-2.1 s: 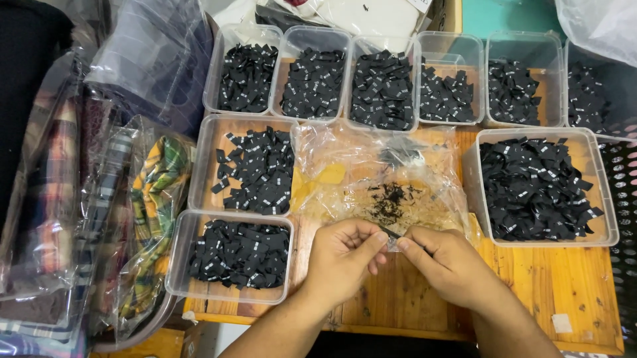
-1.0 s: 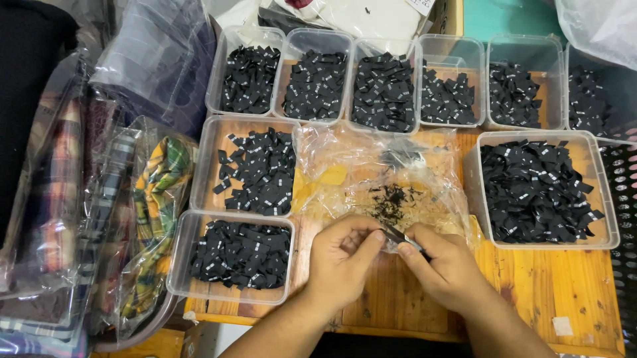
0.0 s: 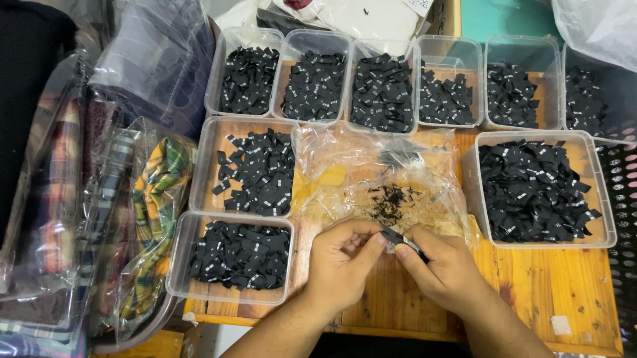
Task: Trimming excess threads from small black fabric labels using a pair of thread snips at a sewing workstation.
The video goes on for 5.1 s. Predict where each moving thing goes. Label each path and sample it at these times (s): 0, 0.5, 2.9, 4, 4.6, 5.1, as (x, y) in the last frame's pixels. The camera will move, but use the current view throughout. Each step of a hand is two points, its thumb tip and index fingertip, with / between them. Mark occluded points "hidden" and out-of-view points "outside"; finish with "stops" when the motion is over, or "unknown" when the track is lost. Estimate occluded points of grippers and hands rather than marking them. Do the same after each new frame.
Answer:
black thread snips: (406, 242) (406, 242) (549, 218) (544, 214) (531, 203) (461, 223)
small black fabric label: hidden hidden hidden hidden (484, 210) (424, 220)
right hand: (401, 248)/(416, 260) (404, 243)/(417, 260) (519, 226)/(537, 217) (528, 212)/(532, 227) (486, 213)/(481, 219) (436, 223)/(427, 223)

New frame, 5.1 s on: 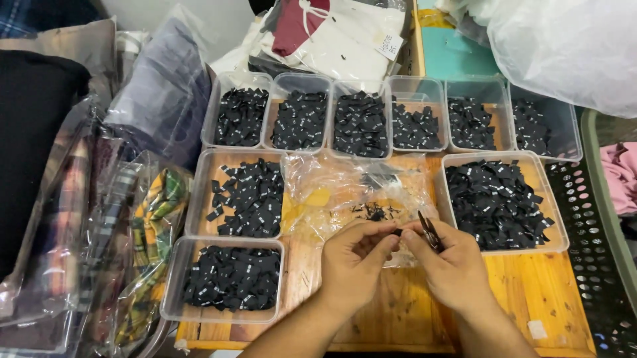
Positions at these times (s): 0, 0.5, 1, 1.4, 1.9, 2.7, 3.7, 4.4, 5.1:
black thread snips: (430, 234) (433, 235) (435, 236) (436, 238) (434, 236) (404, 251) (410, 260) (405, 256) (403, 253)
left hand: (395, 239)/(396, 227) (397, 242)/(400, 232) (398, 243)/(399, 235) (399, 245)/(400, 238) (400, 246)/(400, 241) (389, 239)/(392, 241) (392, 245)/(391, 248) (390, 244)/(389, 246) (386, 243)/(387, 240)
right hand: (408, 235)/(401, 236) (406, 242)/(404, 243) (407, 243)/(406, 241) (407, 244)/(407, 246) (408, 242)/(409, 248) (411, 261)/(410, 271) (410, 265)/(406, 267) (405, 260)/(407, 270) (408, 258)/(411, 272)

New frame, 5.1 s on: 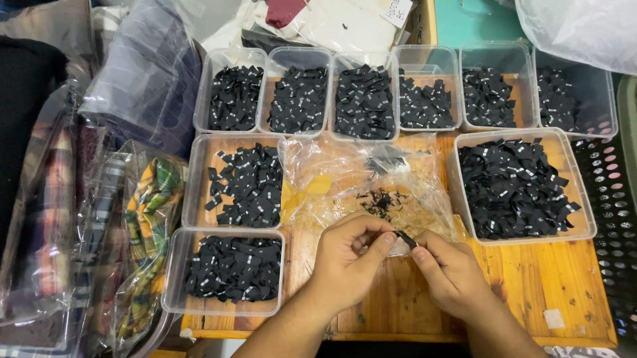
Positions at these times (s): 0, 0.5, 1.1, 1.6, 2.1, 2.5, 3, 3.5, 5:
black thread snips: (412, 244) (411, 243) (408, 243) (404, 239) (398, 237) (404, 230) (403, 238) (404, 238) (409, 233)
right hand: (417, 250)/(420, 264) (414, 250)/(416, 261) (411, 249)/(414, 261) (406, 245)/(416, 264) (402, 242)/(412, 264) (411, 239)/(413, 262) (407, 248)/(407, 256) (407, 246)/(407, 256) (417, 242)/(412, 255)

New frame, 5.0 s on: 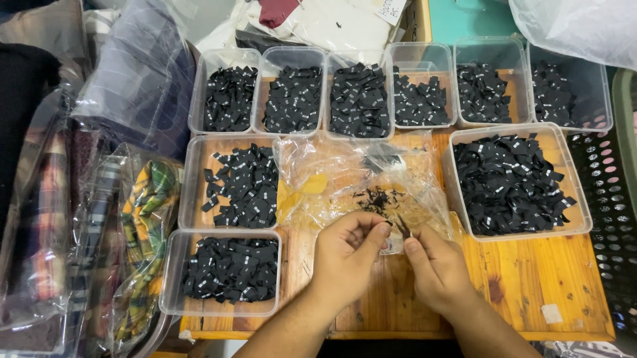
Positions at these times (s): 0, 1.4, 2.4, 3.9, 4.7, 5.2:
black thread snips: (405, 232) (421, 245) (427, 237) (394, 238) stops
small black fabric label: (389, 224) (387, 230) (391, 238) (380, 234) stops
left hand: (384, 228)/(387, 226) (387, 239)/(382, 229) (385, 244)/(385, 233) (380, 237)/(381, 236) stops
right hand: (413, 240)/(409, 253) (393, 249)/(399, 236) (403, 245)/(399, 234) (401, 247)/(401, 263) stops

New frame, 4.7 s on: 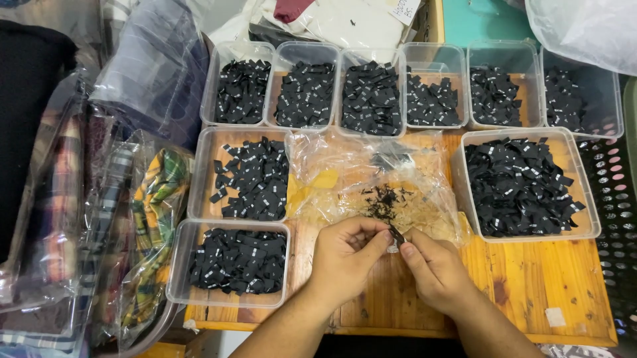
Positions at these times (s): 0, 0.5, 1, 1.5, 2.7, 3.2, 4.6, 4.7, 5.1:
black thread snips: (400, 240) (399, 238) (398, 236) (400, 235) (417, 238) (416, 240) (422, 239) (418, 242) (415, 244)
small black fabric label: (391, 231) (391, 229) (390, 227) (388, 226) hidden hidden hidden hidden (287, 136)
left hand: (389, 236)/(391, 231) (388, 236)/(389, 231) (389, 234)/(390, 230) (385, 229)/(386, 225) (251, 212)/(255, 198) (273, 213)/(260, 218) (260, 194)/(259, 201) (266, 186)/(268, 185) (278, 142)/(281, 142)
right hand: (406, 246)/(408, 261) (405, 245)/(407, 261) (404, 241)/(410, 263) (410, 243)/(410, 263) (422, 247)/(411, 262) (421, 250)/(409, 263) (423, 248)/(408, 249) (422, 250)/(406, 240) (419, 254)/(402, 238)

